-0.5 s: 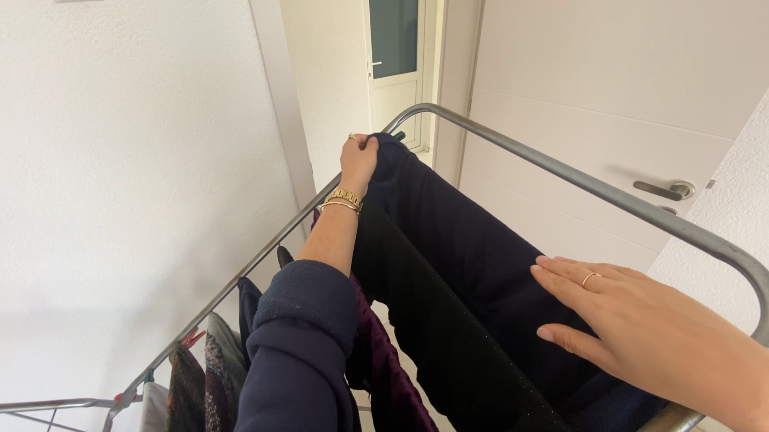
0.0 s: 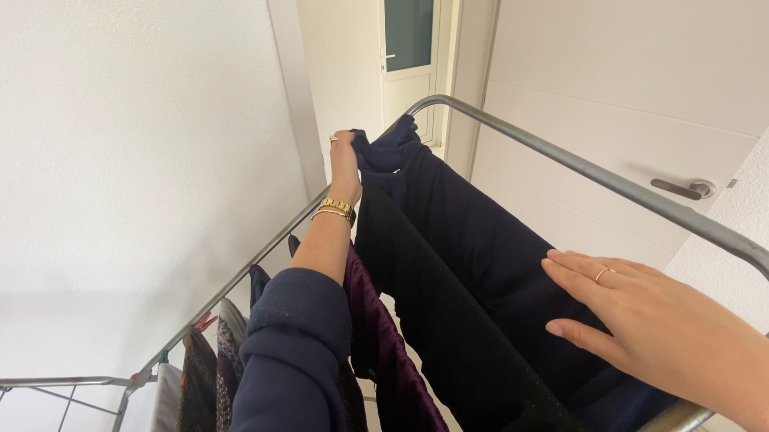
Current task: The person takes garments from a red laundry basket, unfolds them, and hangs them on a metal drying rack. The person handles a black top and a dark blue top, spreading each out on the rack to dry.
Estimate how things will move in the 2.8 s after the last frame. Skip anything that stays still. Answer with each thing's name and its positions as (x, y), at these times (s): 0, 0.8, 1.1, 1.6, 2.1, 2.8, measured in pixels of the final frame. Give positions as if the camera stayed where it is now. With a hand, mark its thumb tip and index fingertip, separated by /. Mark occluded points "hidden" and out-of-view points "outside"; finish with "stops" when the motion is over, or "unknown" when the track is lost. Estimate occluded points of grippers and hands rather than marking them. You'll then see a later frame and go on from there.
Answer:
dark blue top: (493, 258) (492, 263) (497, 264) (509, 279) (500, 269) (516, 280)
left hand: (351, 137)/(352, 143) (358, 143)/(358, 144) (390, 139)/(387, 135) (417, 157)/(403, 169) (391, 131)/(390, 144) (424, 177)/(458, 168)
right hand: (556, 331)/(545, 267) (560, 334)/(548, 268) (569, 338)/(557, 263) (598, 358)/(587, 288) (608, 370)/(605, 298) (646, 350)/(622, 315)

